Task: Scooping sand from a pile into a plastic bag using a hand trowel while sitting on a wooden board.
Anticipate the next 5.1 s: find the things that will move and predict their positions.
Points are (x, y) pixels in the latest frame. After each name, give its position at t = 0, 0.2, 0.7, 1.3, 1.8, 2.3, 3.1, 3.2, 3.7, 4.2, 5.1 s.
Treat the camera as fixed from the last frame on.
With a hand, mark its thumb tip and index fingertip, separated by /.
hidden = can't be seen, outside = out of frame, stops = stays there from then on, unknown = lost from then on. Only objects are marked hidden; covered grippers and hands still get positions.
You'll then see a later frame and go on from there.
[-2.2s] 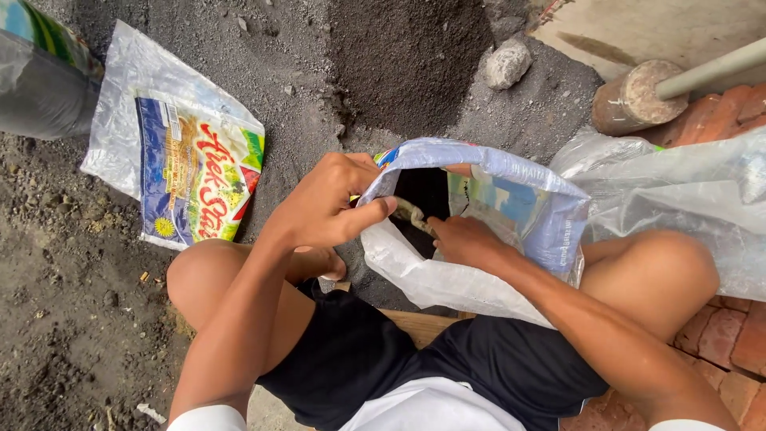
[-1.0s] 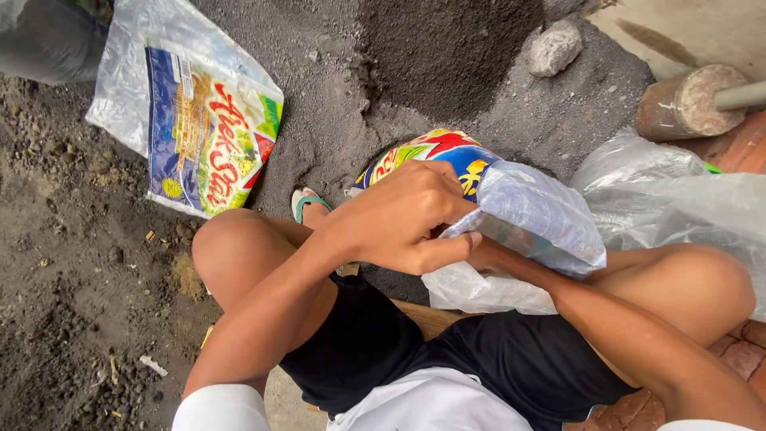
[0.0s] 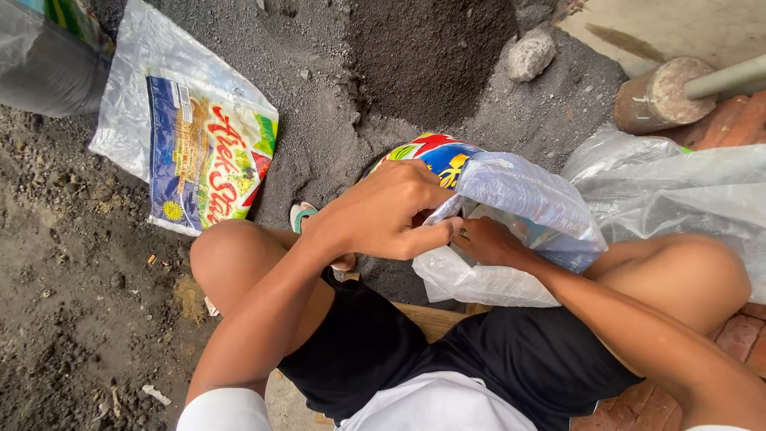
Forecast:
metal hand trowel with wooden handle: (461, 232) (465, 232) (567, 232) (691, 192) outside (714, 54) (545, 218) (515, 206) (482, 193) (455, 183) (448, 165)
open printed plastic sack with blue and white rim: (497, 218) (515, 230) (512, 243) (511, 248) (511, 248) (515, 238) (527, 244) (528, 244) (500, 232) (481, 223) (487, 257)
left hand: (458, 228)/(421, 230) (456, 225)/(418, 229) (446, 205)/(400, 215) (455, 89)/(490, 79) (460, 34)/outside (456, 164)/(476, 138) (462, 176)/(449, 176) (456, 181)/(432, 187) (411, 181)/(384, 196) (482, 275)/(484, 271) (420, 247)/(409, 229)
right hand: (451, 226)/(465, 244) (476, 239)/(483, 246) (622, 268)/(615, 270) outside (650, 36)/outside (706, 160)/(686, 131) (613, 266)/(582, 235) (561, 242)/(543, 220) (470, 194)/(462, 190) (464, 197)/(465, 187) (459, 170)/(470, 166)

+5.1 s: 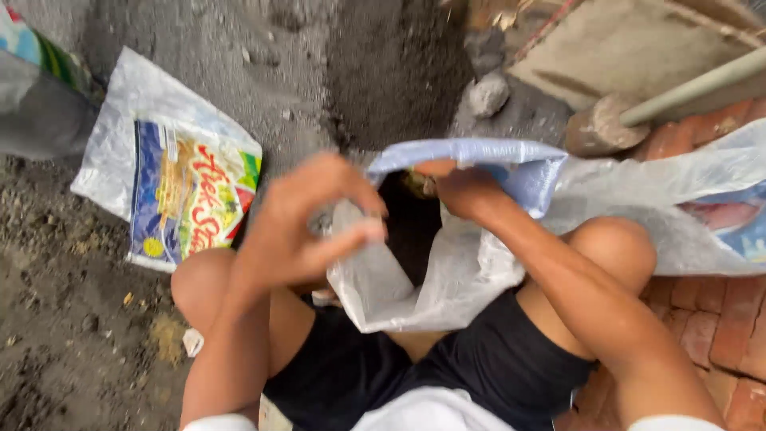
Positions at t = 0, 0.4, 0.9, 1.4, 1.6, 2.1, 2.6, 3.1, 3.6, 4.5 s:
metal hand trowel with wooden handle: (419, 184) (409, 186) (410, 190) (410, 191) (410, 193) (411, 191) (409, 190) (411, 220) (407, 230) (396, 215)
open printed plastic sack with blue and white rim: (440, 233) (424, 224) (421, 233) (420, 222) (425, 215) (433, 225) (433, 225) (438, 235) stops
left hand: (384, 228)/(376, 215) (383, 168)/(364, 158) (392, 189)/(377, 191) (364, 198)/(347, 207) (367, 196)/(348, 205) (230, 173)/(224, 174) (366, 126)/(372, 102) (419, 150)/(396, 171) (418, 212)/(390, 193) (367, 205)/(362, 201)
right hand: (428, 188)/(438, 185) (426, 203)/(432, 207) (429, 215)/(431, 225) (433, 210)/(435, 220) (431, 211)/(434, 219) (436, 205)/(437, 212) (430, 209)/(436, 217) (416, 247)/(426, 255) (406, 239)/(417, 237) (406, 234)/(412, 229)

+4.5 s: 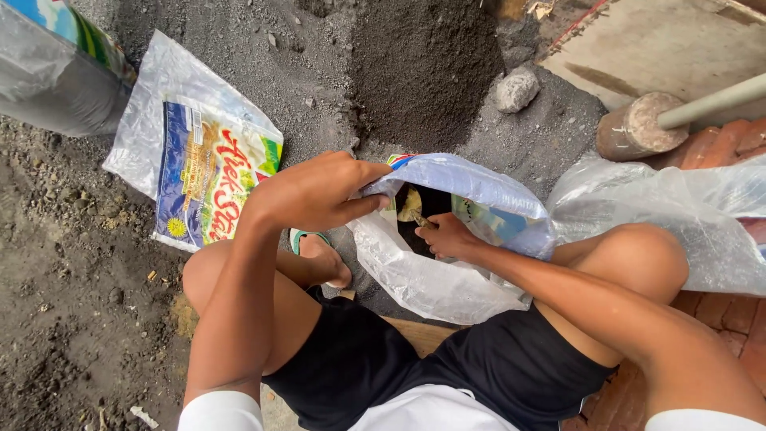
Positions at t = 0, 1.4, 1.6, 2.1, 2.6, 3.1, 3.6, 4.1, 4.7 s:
metal hand trowel with wooden handle: (412, 210) (605, 120) (531, 70) (598, 81) (526, 239) (443, 184) (426, 209) (429, 201) (434, 200)
open printed plastic sack with blue and white rim: (452, 237) (464, 229) (460, 228) (454, 232) (450, 236) (476, 225) (480, 228) (476, 228) (470, 230)
left hand: (381, 199)/(376, 195) (442, 168)/(460, 135) (446, 164)/(461, 134) (399, 193)/(348, 179) (346, 262)/(316, 254) (402, 230)/(367, 236) (412, 224)/(368, 228) (438, 196)/(387, 204) (412, 194)/(377, 205)
right hand: (420, 230)/(427, 224) (693, 205)/(632, 170) (576, 106)/(548, 98) (665, 185)/(648, 124) (617, 310)/(579, 259) (449, 198)/(456, 198) (436, 237)/(439, 224) (464, 232)/(450, 212) (442, 224)/(446, 229)

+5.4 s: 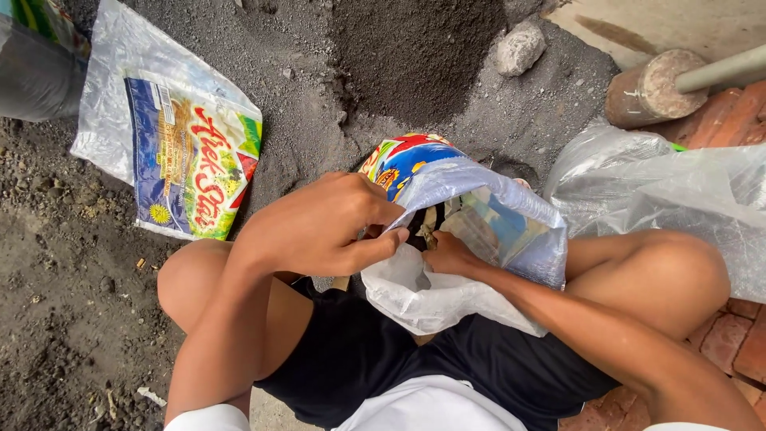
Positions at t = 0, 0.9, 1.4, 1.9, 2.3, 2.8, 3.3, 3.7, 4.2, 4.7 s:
metal hand trowel with wooden handle: (429, 225) (413, 213) (464, 223) (554, 251) (651, 272) (546, 109) (636, 41) (616, 226) (440, 182) hidden
open printed plastic sack with blue and white rim: (461, 233) (469, 246) (472, 256) (465, 270) (460, 257) (447, 259) (442, 254) (444, 253) (460, 247) (462, 240)
left hand: (399, 235)/(362, 249) (399, 230)/(362, 240) (411, 214)/(369, 226) (464, 160)/(482, 124) (478, 161)/(502, 152) (431, 200)/(461, 171) (410, 182)/(415, 156) (414, 160)/(384, 162) (446, 155)/(426, 168) (453, 162)/(433, 177)
right hand: (418, 252)/(435, 231) (416, 234)/(426, 218) (493, 263)/(476, 229) (638, 343)/(589, 281) outside/(718, 337) (575, 168)/(554, 152) (650, 150)/(645, 83) (718, 350)/(681, 276) (455, 208)/(452, 202) (399, 186)/(402, 175)

